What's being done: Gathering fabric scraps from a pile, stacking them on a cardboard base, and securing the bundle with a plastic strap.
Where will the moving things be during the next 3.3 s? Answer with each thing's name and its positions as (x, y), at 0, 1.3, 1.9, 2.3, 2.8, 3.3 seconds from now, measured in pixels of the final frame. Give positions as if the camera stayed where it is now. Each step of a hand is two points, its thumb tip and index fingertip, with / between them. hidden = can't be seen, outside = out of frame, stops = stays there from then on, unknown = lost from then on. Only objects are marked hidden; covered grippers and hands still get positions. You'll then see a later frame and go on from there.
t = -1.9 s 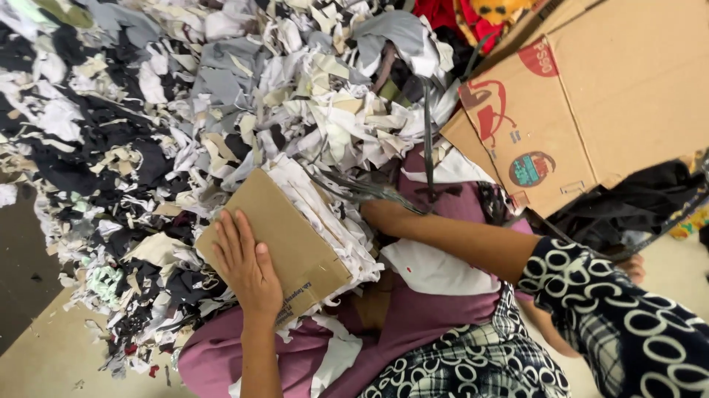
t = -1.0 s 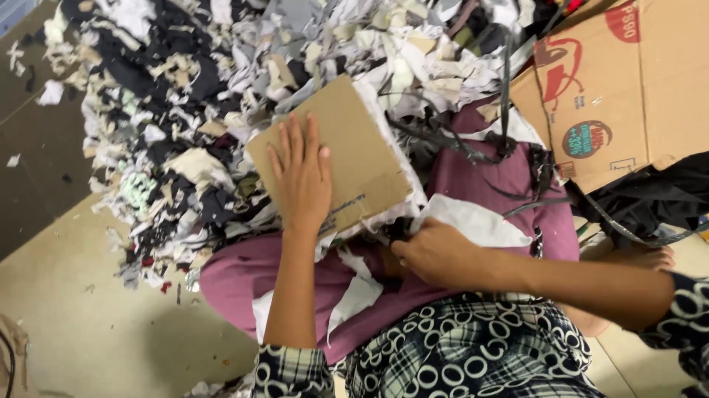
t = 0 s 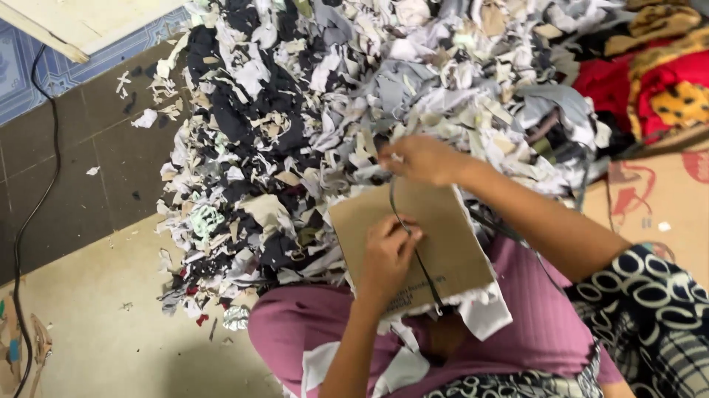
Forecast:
black plastic strap: (410, 238) (449, 264) (428, 265) (435, 271) (435, 279) (433, 281)
left hand: (419, 237)/(419, 236) (424, 245)/(417, 246) (426, 245)/(419, 249) (429, 250)/(423, 252) (438, 258)/(423, 261) (437, 257)/(423, 263)
right hand: (386, 164)/(384, 158) (402, 145)/(381, 148) (392, 196)/(387, 199) (396, 199)/(387, 204) (399, 196)/(378, 175) (391, 186)/(381, 181)

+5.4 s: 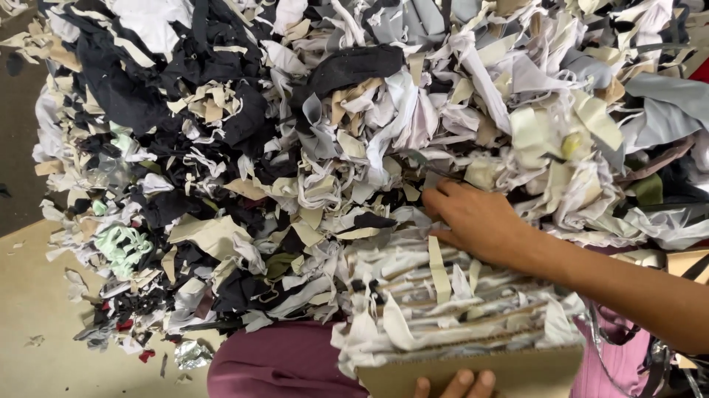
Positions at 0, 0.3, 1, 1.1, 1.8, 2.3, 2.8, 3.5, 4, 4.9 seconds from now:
cardboard and fabric scrap bundle: hidden (463, 331) (469, 358) (474, 360) (469, 368) (474, 370) (491, 387) outside outside outside
black plastic strap: hidden hidden outside outside outside outside outside outside (518, 378) (444, 340)
black plastic strap: (596, 332) (596, 332) (596, 332) (596, 332) (595, 309) (667, 206) (621, 233) outside (615, 218) (615, 218)
right hand: (438, 230)/(439, 203) (472, 160)/(480, 156) (425, 212)/(433, 206) (409, 213)/(414, 209) (527, 242)/(534, 244) (595, 19)/(566, 22) (618, 309)/(612, 283) outside outside outside

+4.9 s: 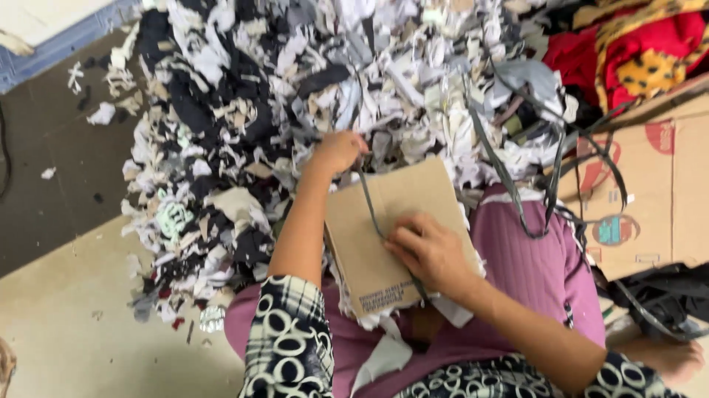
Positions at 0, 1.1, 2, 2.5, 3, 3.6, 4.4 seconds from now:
cardboard and fabric scrap bundle: (401, 237) (403, 227) (403, 229) (412, 248) (404, 224) (392, 221) (392, 222)
black plastic strap: (374, 221) (383, 256) (370, 248) (373, 248) (375, 248) (381, 240) (372, 188)
left hand: (358, 151)/(363, 160) (382, 190)/(378, 197) (383, 174)/(368, 196) (391, 199)/(390, 199) (382, 196)/(392, 187) (362, 161)/(364, 163) (390, 185)/(405, 196)
right hand: (389, 244)/(393, 243) (409, 269)/(404, 266) (411, 279)/(408, 281) unknown

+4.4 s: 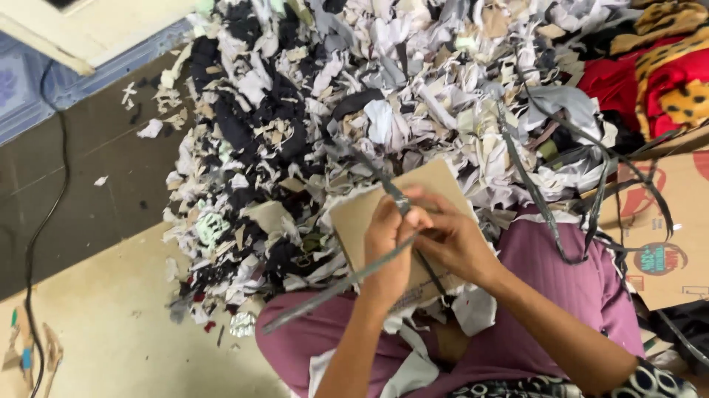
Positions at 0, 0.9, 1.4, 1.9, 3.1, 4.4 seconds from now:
black plastic strap: (401, 210) (407, 201) (418, 203) (424, 205) (420, 212) (427, 219)
left hand: (421, 210)/(435, 221) (398, 202)/(391, 178) (419, 201)/(421, 199) (414, 202)/(413, 183) (379, 145)/(387, 151) (410, 166)/(395, 154)
right hand: (406, 242)/(406, 235) (411, 210)/(407, 206) (421, 207)/(420, 201) (428, 208)/(426, 218) (454, 273)/(456, 272) (429, 232)/(436, 236)

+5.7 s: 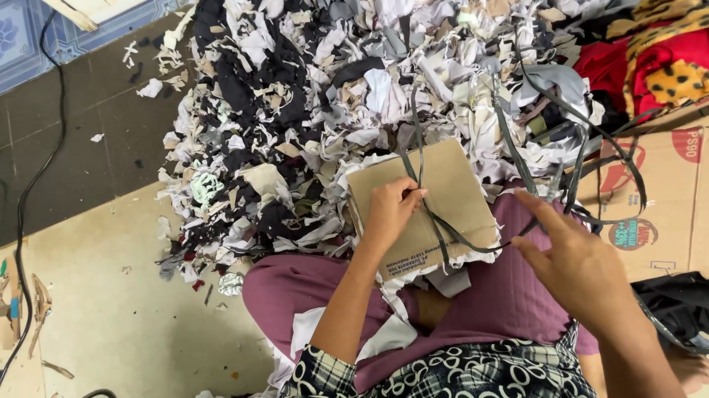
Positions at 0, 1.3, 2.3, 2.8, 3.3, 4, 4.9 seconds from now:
left hand: (423, 194)/(419, 198) (425, 197)/(426, 199) (425, 212)/(417, 217) (425, 210)/(420, 212) (425, 200)/(418, 205) (422, 192)/(414, 205) (435, 212)/(429, 217)
right hand: (519, 246)/(522, 190) (456, 181)/(455, 178) (444, 218)/(447, 211) (435, 184)/(437, 174) (419, 186)/(450, 185) (434, 206)/(429, 202) (431, 150)/(443, 149)

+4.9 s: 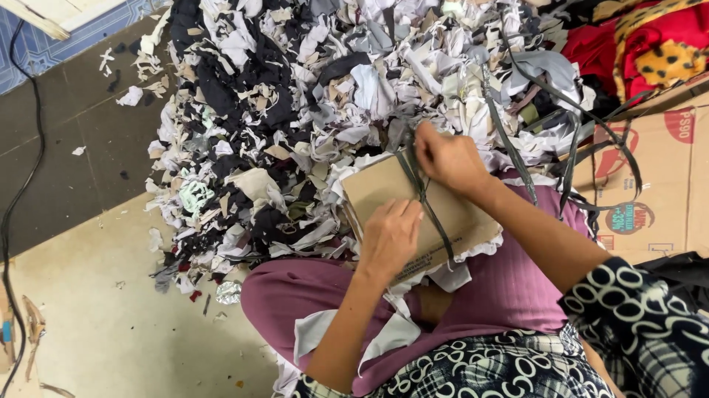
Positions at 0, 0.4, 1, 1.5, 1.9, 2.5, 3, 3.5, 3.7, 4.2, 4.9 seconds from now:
cardboard and fabric scrap bundle: (421, 217) (421, 217) (416, 217) (406, 215) (404, 215) (401, 215) (395, 211) (421, 222) stops
black plastic strap: (422, 197) (419, 199) (394, 194) (373, 192) (366, 203) (367, 205) (374, 198) (420, 204) stops
black plastic strap: (512, 153) (512, 153) (512, 153) (512, 153) (512, 153) (533, 175) (517, 168) (539, 110) (492, 114) (448, 163) (437, 180)
white fabric scrap: hidden hidden hidden hidden hidden hidden (540, 147) (505, 138) (614, 65) hidden hidden
left hand: (422, 209)/(417, 214) (433, 219)/(409, 202) (454, 233)/(405, 176) (425, 232)/(379, 176) (406, 228)/(363, 173) (407, 230)/(365, 175) (419, 223)/(373, 167) (496, 182)/(489, 177) (472, 179)/(476, 183) (336, 255)/(331, 244) (323, 242)/(319, 246)
right hand: (415, 147)/(426, 145) (436, 142)/(449, 125) (519, 188)/(511, 178) (445, 211)/(436, 218) (443, 203)/(431, 214) (451, 177)/(460, 184) (529, 151)/(527, 150) (531, 128)/(533, 109) (579, 101)/(644, 113) (445, 170)/(435, 187) (417, 195)/(413, 180)

